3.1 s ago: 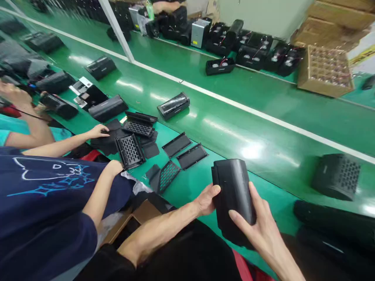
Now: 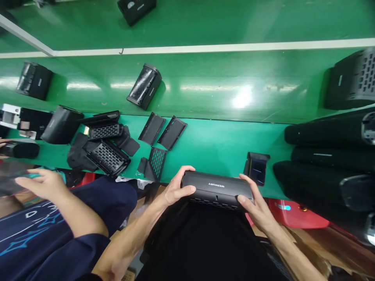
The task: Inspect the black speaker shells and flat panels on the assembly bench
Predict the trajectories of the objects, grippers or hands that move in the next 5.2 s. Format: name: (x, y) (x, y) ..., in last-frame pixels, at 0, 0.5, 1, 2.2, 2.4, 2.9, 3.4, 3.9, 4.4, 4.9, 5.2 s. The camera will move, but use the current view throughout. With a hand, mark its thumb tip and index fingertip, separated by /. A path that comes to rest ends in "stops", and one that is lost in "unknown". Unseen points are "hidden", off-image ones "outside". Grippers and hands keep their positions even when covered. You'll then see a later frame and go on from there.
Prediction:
black speaker shell: (216, 190) (216, 189) (220, 190) (215, 180) (215, 178) (215, 177) (223, 138) (258, 77) stops
black mesh-lined grille panel: (172, 133) (172, 133) (172, 133) (172, 133) (172, 133) (172, 133) (172, 133) (172, 133) (183, 137) (214, 156) (217, 168)
left hand: (195, 189)/(194, 171) (197, 193)/(194, 171) (201, 197)/(197, 170) unknown
right hand: (240, 195)/(239, 176) (241, 199)/(241, 177) (239, 198)/(241, 176) (230, 174)/(228, 176) (229, 175)/(229, 174) (233, 184)/(228, 173) (235, 136)/(236, 129) (246, 107)/(251, 113) (191, 141)/(194, 137) (230, 156)/(229, 155) (232, 160)/(230, 158)

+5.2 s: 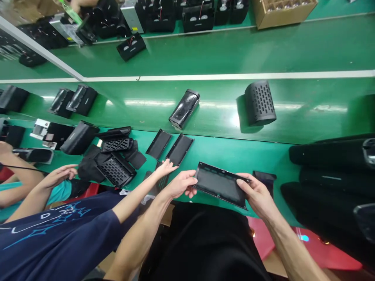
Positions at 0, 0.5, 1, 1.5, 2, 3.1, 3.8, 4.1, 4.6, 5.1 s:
black mesh-lined grille panel: (221, 186) (224, 194) (228, 192) (226, 190) (226, 189) (224, 189) (222, 186) (221, 183) stops
left hand: (201, 181)/(199, 181) (200, 192)/(197, 192) (205, 191)/(206, 189) (202, 188)/(203, 190) (202, 185)/(203, 188) (201, 187)/(202, 189) (199, 183)/(202, 187) (198, 182)/(200, 186) (198, 182)/(202, 185) (200, 183)/(202, 188)
right hand: (237, 179)/(236, 176) (241, 188)/(238, 182) (243, 183)/(240, 178) (241, 180)/(238, 179) (241, 178)/(239, 178) (239, 182)/(237, 176) (237, 177)/(235, 173) (235, 175)/(235, 172) (249, 172)/(240, 172) (248, 181)/(241, 183)

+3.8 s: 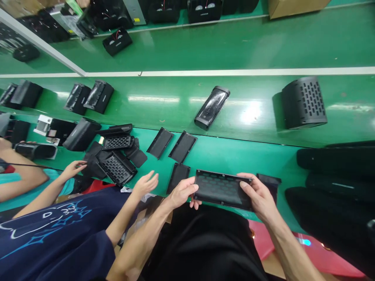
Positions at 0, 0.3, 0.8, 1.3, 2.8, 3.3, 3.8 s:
black mesh-lined grille panel: (223, 190) (222, 187) (223, 186) (224, 187) hidden hidden (196, 182)
black speaker shell: (212, 108) (212, 108) (212, 108) (212, 108) (225, 109) (232, 140) (244, 198)
right hand: (240, 181)/(238, 176) (238, 179)/(237, 175) (253, 177)/(243, 175) (251, 186)/(244, 186) (224, 114)/(231, 116) unknown

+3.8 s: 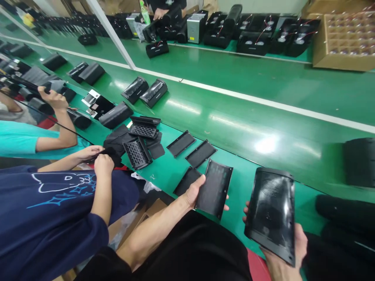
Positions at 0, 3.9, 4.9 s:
black mesh-lined grille panel: (214, 188) hidden (233, 219)
black speaker shell: (271, 214) (231, 192) (242, 215)
right hand: (288, 226)/(264, 202) (237, 211)/(263, 189) (258, 228)/(253, 224)

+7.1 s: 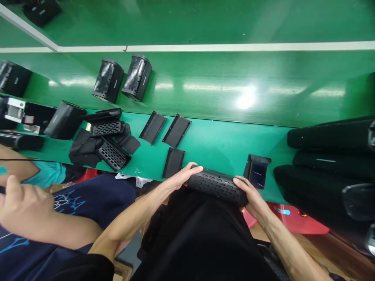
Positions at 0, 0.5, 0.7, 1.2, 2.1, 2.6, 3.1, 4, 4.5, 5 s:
black mesh-lined grille panel: (216, 188) (215, 183) (212, 182) (205, 192) (281, 65) (317, 49) stops
black speaker shell: (217, 186) (218, 179) (217, 177) (216, 187) (260, 80) (309, 74) stops
black mesh-lined grille panel: (176, 130) (176, 130) (176, 130) (176, 130) (176, 130) (178, 133) (211, 144) (224, 167) (224, 169) (226, 172)
left hand: (202, 168)/(200, 167) (204, 170)/(200, 160) (204, 175)/(199, 160) (202, 172)/(201, 160) (168, 143)/(168, 140) (173, 123)/(174, 125) (200, 141)/(193, 144) (203, 162)/(199, 166) (204, 167)/(201, 165) (205, 174)/(199, 160)
right hand: (232, 177)/(234, 176) (233, 181)/(237, 172) (233, 184)/(239, 169) (241, 181)/(238, 180) (252, 98)/(255, 98) (246, 110)/(247, 114) (231, 146)/(229, 152) (243, 157)/(247, 167) (243, 160)/(246, 170) (245, 165)/(242, 162)

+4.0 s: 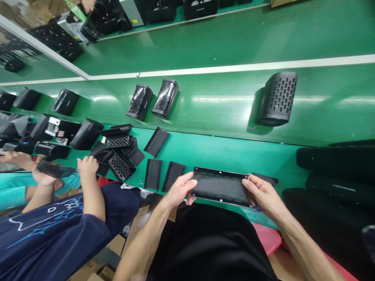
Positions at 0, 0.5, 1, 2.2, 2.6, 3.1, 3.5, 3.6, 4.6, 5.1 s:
black mesh-lined grille panel: (221, 187) (222, 189) (223, 193) (222, 189) (223, 189) (221, 188) (219, 185) (220, 183) (168, 175) (179, 182)
black speaker shell: (166, 98) (166, 98) (166, 98) (166, 98) (166, 98) (166, 98) (166, 98) (166, 98) (172, 98) (220, 196)
left hand: (199, 180)/(197, 183) (199, 186)/(199, 183) (200, 193)/(198, 177) (199, 187)/(200, 180) (198, 188)/(197, 185) (198, 173)/(194, 185) (193, 169)/(196, 184) (189, 168)/(198, 181) (149, 174)/(168, 159) (160, 173)/(186, 163)
right hand: (241, 178)/(247, 189) (241, 181)/(247, 191) (244, 187)/(242, 182) (242, 181)/(245, 189) (241, 181)/(244, 189) (241, 179)/(244, 189) (238, 178)/(242, 184) (238, 177)/(241, 183) (180, 103)/(191, 101) (285, 171)/(234, 158)

